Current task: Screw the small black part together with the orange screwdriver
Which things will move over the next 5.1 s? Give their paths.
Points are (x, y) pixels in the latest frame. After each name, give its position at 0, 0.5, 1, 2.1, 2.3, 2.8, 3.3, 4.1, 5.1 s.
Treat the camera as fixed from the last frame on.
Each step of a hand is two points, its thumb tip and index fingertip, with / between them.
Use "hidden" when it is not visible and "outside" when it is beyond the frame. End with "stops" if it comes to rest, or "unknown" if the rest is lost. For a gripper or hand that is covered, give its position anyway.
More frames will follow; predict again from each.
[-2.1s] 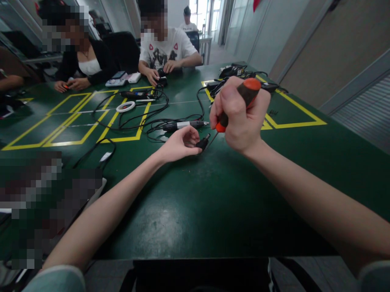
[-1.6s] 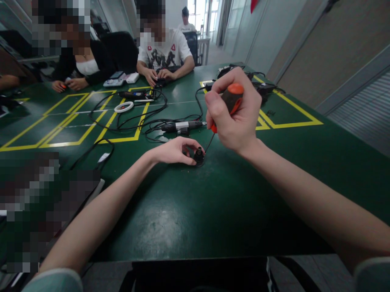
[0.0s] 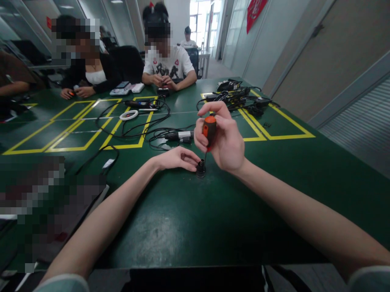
orange and black screwdriver: (208, 133) (210, 134) (213, 130) (214, 128) (217, 130) (219, 132) (218, 133) (219, 132) (214, 131)
left hand: (196, 174)/(200, 164) (203, 164)/(201, 165) stops
right hand: (212, 109)/(202, 117) (204, 102)/(206, 132) (207, 102)/(208, 135) (204, 99)/(210, 125) (210, 101)/(211, 126) (205, 102)/(214, 133) (207, 102)/(217, 135) (206, 97)/(217, 136) (213, 94)/(205, 133)

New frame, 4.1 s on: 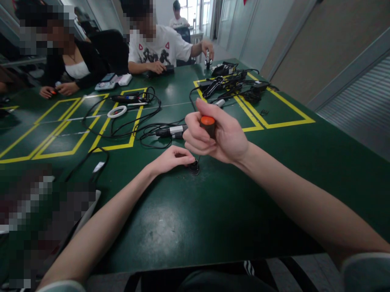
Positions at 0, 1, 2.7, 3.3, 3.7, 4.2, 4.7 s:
right hand: (188, 91)/(205, 136) (193, 87)/(191, 133) (210, 75)/(192, 133) (208, 79)/(194, 136) (196, 97)/(195, 127) (191, 95)/(193, 130) (194, 95)/(193, 132)

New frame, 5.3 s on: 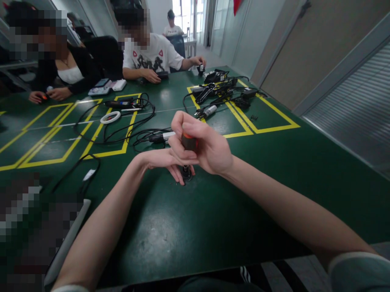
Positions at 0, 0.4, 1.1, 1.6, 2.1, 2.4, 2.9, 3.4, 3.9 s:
orange and black screwdriver: (189, 144) (189, 141) (188, 150) (191, 152) (187, 161) (188, 156) (184, 147) (183, 146) (192, 143)
left hand: (195, 168)/(192, 175) (201, 163)/(193, 175) (183, 175)/(187, 162) (186, 177)/(193, 168) (185, 180)/(193, 170) (186, 180)/(193, 171) unknown
right hand: (180, 116)/(182, 138) (178, 105)/(177, 134) (181, 139)/(177, 145) (202, 145)/(189, 159) (187, 154)/(158, 161) (187, 148)/(172, 160) (178, 143)/(155, 135) (177, 152)/(169, 150) (176, 141)/(182, 143)

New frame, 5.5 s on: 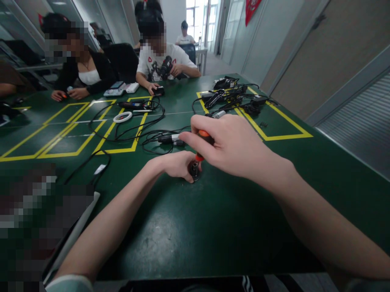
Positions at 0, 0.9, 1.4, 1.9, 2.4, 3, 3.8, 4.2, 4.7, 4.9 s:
orange and black screwdriver: (202, 144) (200, 144) (201, 143) (203, 144) (199, 144) (195, 145) (206, 140) (208, 138) (204, 138) (204, 138)
right hand: (183, 138)/(193, 141) (181, 142)/(190, 139) (183, 136)/(187, 137) (184, 139)/(190, 140) (184, 138)/(188, 140) (183, 137)/(175, 132) (198, 106)/(202, 133) (197, 105)/(203, 139) (195, 106)/(198, 133) (193, 101)/(203, 133)

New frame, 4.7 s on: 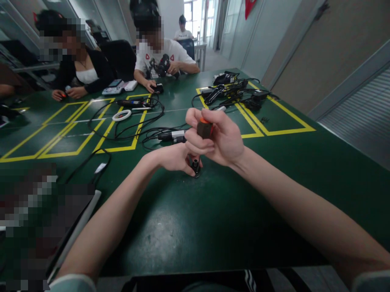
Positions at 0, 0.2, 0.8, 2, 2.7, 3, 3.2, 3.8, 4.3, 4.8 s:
orange and black screwdriver: (204, 133) (205, 133) (199, 134) (194, 131) (197, 133) (189, 132) (185, 133) (191, 135) (187, 133) (188, 133)
left hand: (194, 176)/(201, 168) (194, 176)/(200, 169) (194, 175)/(202, 170) (177, 150)/(185, 136) (201, 132)/(209, 120) (201, 127)/(188, 126) (200, 119)/(193, 120) (203, 104)/(201, 130) (200, 97)/(211, 123) (200, 103)/(208, 116)
right hand: (194, 100)/(199, 128) (192, 95)/(203, 128) (189, 97)/(196, 139) (189, 103)/(187, 141) (204, 120)/(188, 138) (197, 174)/(192, 167) (196, 175)/(190, 169) (195, 179)/(192, 170) stops

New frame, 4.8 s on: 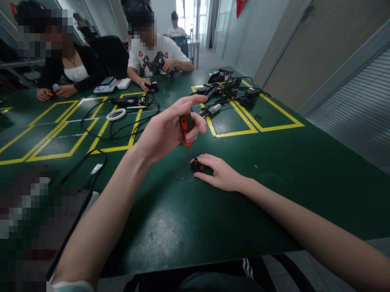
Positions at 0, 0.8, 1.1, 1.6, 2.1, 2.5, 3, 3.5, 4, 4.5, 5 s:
orange and black screwdriver: (186, 131) (193, 131) (181, 132) (190, 134) (189, 132) (186, 130) (183, 131) (185, 131) (191, 127) (197, 123) (193, 141)
left hand: (199, 100)/(206, 113) (208, 104)/(204, 127) (214, 104)/(191, 121) (215, 114)/(192, 123) (207, 106)/(194, 122) (207, 92)/(199, 121) (217, 110)/(195, 116) (214, 125)/(204, 129) (201, 141)/(204, 139) (200, 146)/(208, 144) (205, 138)/(202, 134)

